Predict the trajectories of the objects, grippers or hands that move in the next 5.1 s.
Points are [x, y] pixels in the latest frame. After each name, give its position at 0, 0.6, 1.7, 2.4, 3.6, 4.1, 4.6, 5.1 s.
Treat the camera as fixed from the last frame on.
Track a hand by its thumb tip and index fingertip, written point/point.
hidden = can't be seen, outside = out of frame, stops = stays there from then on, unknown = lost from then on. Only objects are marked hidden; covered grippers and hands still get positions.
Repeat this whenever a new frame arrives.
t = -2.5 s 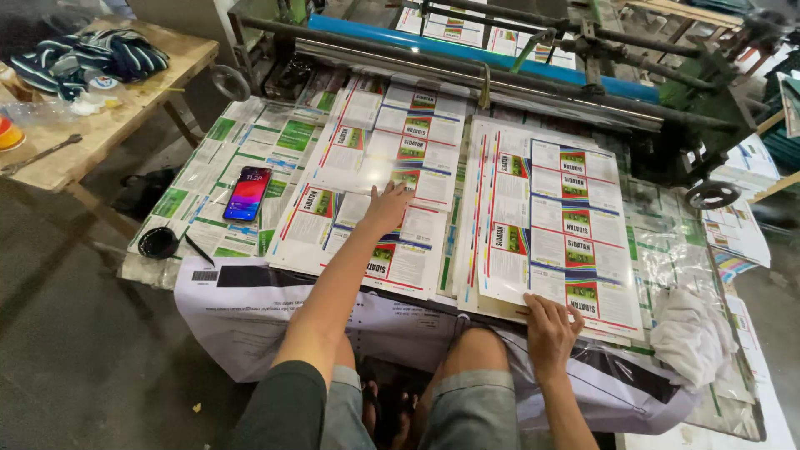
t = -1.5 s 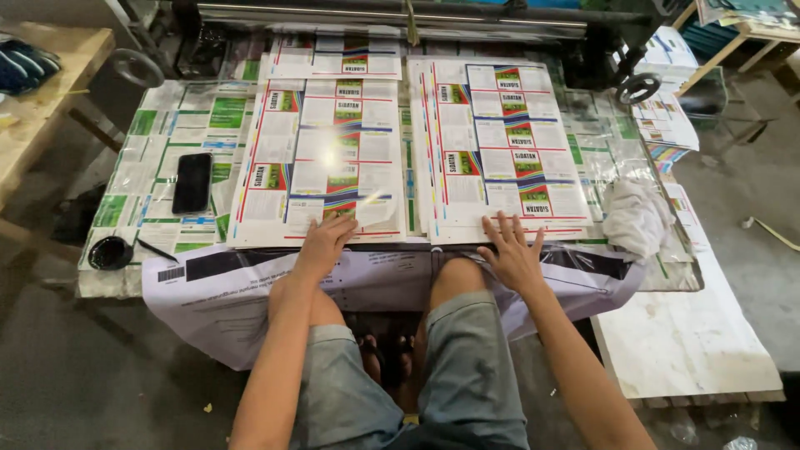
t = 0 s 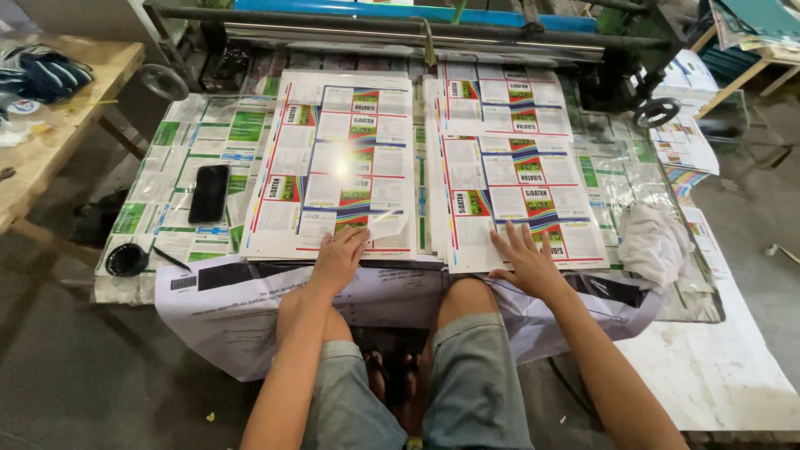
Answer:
printed label sheet: [335, 156] [340, 161] [342, 114] [341, 91] hidden hidden hidden hidden
printed label sheet: hidden hidden [307, 214] [329, 192] [338, 159] [337, 156] [333, 157] [344, 141]
printed label sheet: [519, 198] [524, 189] [502, 155] [499, 164] [494, 118] [487, 93] [487, 93] hidden
printed label sheet: hidden hidden hidden hidden [537, 215] [515, 190] [513, 177] [505, 173]
left hand: [363, 247]/[367, 233] [365, 253]/[375, 231] [370, 188]/[375, 170] [367, 247]/[368, 216] [355, 257]/[359, 246] [358, 245]/[355, 245] [350, 245]/[358, 227] [358, 216]/[363, 205]
right hand: [489, 274]/[494, 229] [505, 262]/[497, 248] [500, 259]/[496, 241] [498, 266]/[501, 243] [472, 198]/[487, 168] [500, 263]/[496, 232] [500, 262]/[490, 244] [495, 263]/[490, 244]

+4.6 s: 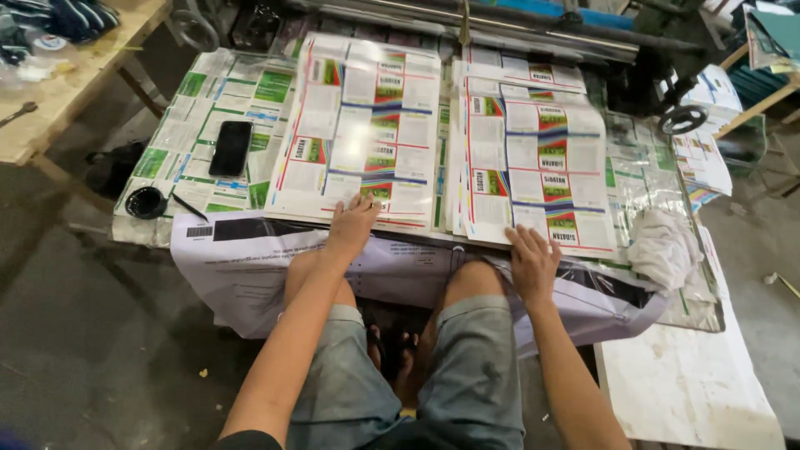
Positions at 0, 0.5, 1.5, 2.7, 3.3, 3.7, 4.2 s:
printed label sheet: [360, 129] [372, 114] [375, 75] [390, 35] hidden hidden hidden
printed label sheet: hidden [318, 206] [318, 206] [366, 134] [364, 127] [360, 135] [356, 128]
printed label sheet: [538, 165] [532, 159] [526, 140] [533, 112] [526, 79] stops
left hand: [366, 218]/[376, 202] [376, 192]/[382, 181] [396, 153]/[391, 128] [375, 231]/[376, 219] [377, 222]/[374, 219] [378, 216]/[380, 210] [371, 205]/[380, 187]
right hand: [513, 250]/[506, 231] [508, 250]/[506, 231] [511, 244]/[508, 225] [488, 200]/[502, 172] [476, 220]/[492, 183] [501, 260]/[501, 228] [520, 237]/[515, 216]

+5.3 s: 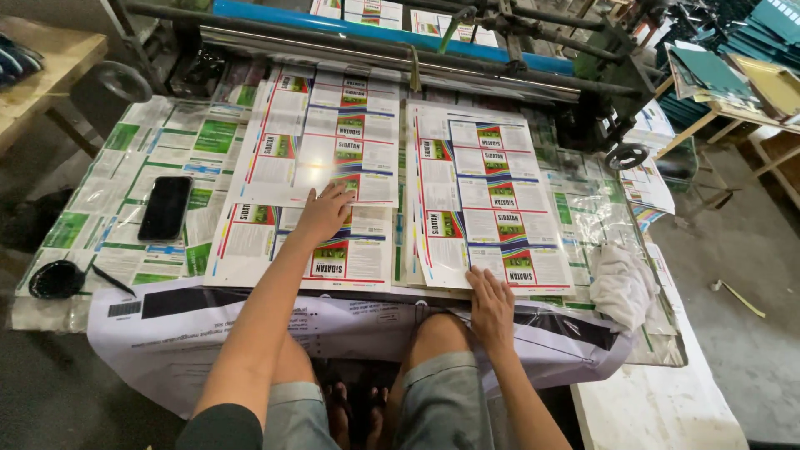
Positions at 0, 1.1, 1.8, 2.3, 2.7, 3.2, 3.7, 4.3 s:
printed label sheet: [325, 135] [340, 98] hidden hidden hidden hidden hidden hidden
printed label sheet: [275, 238] [317, 198] [319, 177] [321, 181] [316, 185] [322, 173] [320, 147] [335, 122]
printed label sheet: [485, 194] [490, 192] [489, 157] [487, 130] [487, 130] hidden hidden hidden
printed label sheet: hidden hidden [513, 249] [501, 220] [500, 212] [494, 199] [486, 201] [494, 199]
left hand: [346, 207]/[352, 193] [334, 291]/[341, 264] [329, 272]/[329, 268] [336, 271]/[333, 263] [333, 273]/[344, 259] [337, 261]/[345, 252] [339, 217]/[346, 210] [360, 213]/[367, 195]
right hand: [475, 292]/[470, 274] [455, 269]/[465, 237] [446, 234]/[461, 202] [471, 291]/[468, 258] [483, 286]/[481, 267] [460, 297]/[470, 269] stops

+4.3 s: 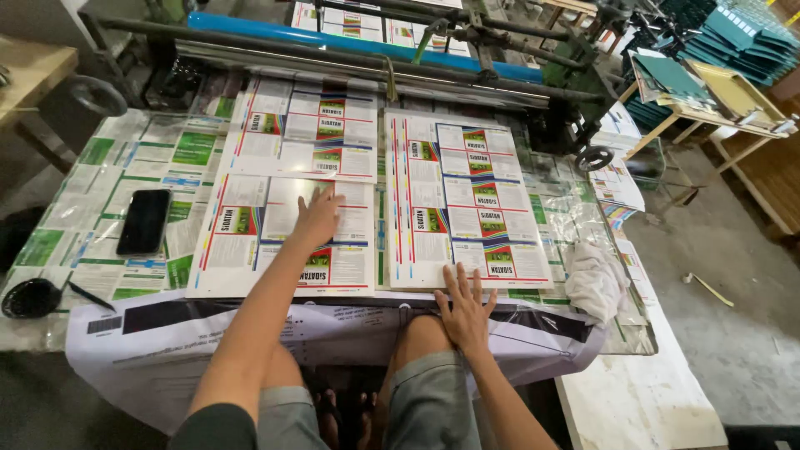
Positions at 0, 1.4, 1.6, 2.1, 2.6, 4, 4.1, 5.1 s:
printed label sheet: [281, 229] [277, 210] [283, 199] [278, 191] [272, 201] [300, 148] [301, 146] [306, 111]
printed label sheet: hidden hidden hidden hidden hidden [254, 249] [254, 249] [287, 205]
printed label sheet: [465, 198] [455, 179] [455, 167] [449, 153] [446, 130] hidden hidden hidden
printed label sheet: hidden hidden hidden [478, 246] [460, 217] [458, 191] stops
left hand: [337, 217]/[343, 199] [312, 286]/[317, 264] [314, 289]/[318, 267] [318, 283]/[321, 264] [318, 281]/[322, 263] [325, 219]/[329, 204] [324, 217]/[329, 201] [319, 301]/[319, 265]
right hand: [437, 292]/[447, 266] [434, 258]/[436, 229] [435, 245]/[435, 217] [422, 237]/[429, 205] [449, 281]/[438, 257] [446, 277]/[446, 266] [446, 277]/[446, 266] [443, 284]/[456, 254]

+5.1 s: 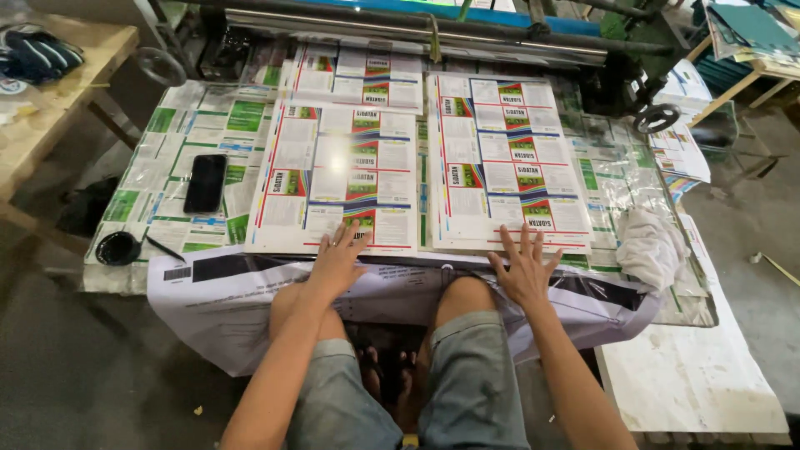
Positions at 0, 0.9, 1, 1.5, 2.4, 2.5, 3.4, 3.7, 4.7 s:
printed label sheet: [338, 172] [341, 148] [343, 145] [346, 153] [347, 129] [345, 121] [355, 81] [355, 81] hidden
printed label sheet: hidden hidden hidden hidden [305, 224] [305, 224] [305, 224] [334, 178] [345, 156]
printed label sheet: [506, 156] [505, 122] [505, 114] [502, 96] hidden hidden hidden hidden hidden
printed label sheet: hidden [531, 215] [531, 215] [511, 186] [510, 156] [508, 159] [513, 150] [504, 156] [506, 113]
left hand: [367, 267]/[367, 232] [357, 247]/[367, 230] [362, 248]/[368, 228] [364, 232]/[367, 215] [368, 210]/[373, 195] [368, 201]/[374, 186] [385, 193]/[384, 171] [363, 265]/[363, 227] [362, 259]/[362, 230]
right hand: [489, 255]/[503, 225] [483, 194]/[500, 168] [480, 195]/[499, 169] [498, 246]/[487, 227] [503, 246]/[502, 239] [503, 247]/[502, 240] [503, 248]/[501, 232] [486, 253]/[495, 224] [470, 197]/[489, 167]

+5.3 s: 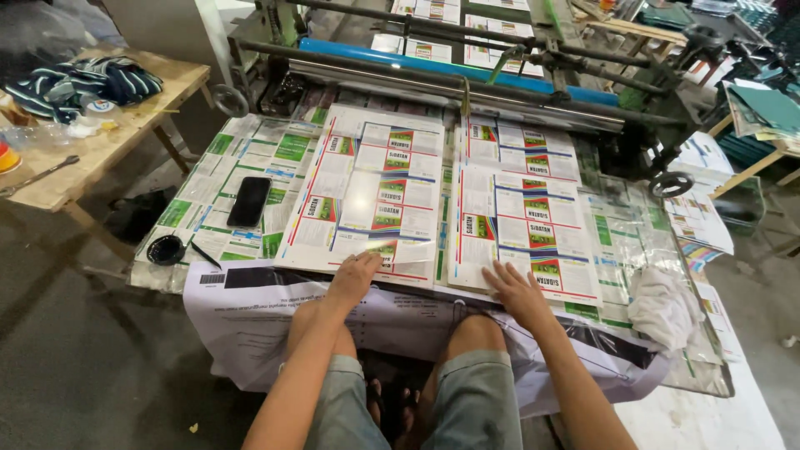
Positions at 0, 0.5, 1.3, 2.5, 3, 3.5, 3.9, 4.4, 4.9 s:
printed label sheet: [371, 188] [368, 194] [377, 180] [391, 116] [404, 93] [404, 93] hidden hidden hidden
printed label sheet: hidden hidden hidden [348, 221] [365, 202] [371, 170] [374, 181] stops
printed label sheet: [525, 231] [534, 211] [525, 204] [524, 188] [518, 191] [524, 154] [522, 159] [519, 136] [519, 136]
printed label sheet: hidden hidden hidden hidden hidden [546, 249] [546, 249] [523, 223] [523, 210]
left hand: [373, 270]/[380, 261] [382, 260]/[383, 259] [380, 257]/[389, 248] [400, 213]/[406, 194] [380, 284]/[382, 255] [373, 265]/[382, 255] [379, 272]/[385, 253] stops
right hand: [492, 297]/[485, 266] [521, 273]/[525, 262] [506, 285]/[504, 269] [508, 279]/[509, 262] [495, 285]/[509, 257] [493, 244]/[510, 218] [488, 230]/[508, 208] [503, 278]/[493, 252] [507, 281]/[509, 279]

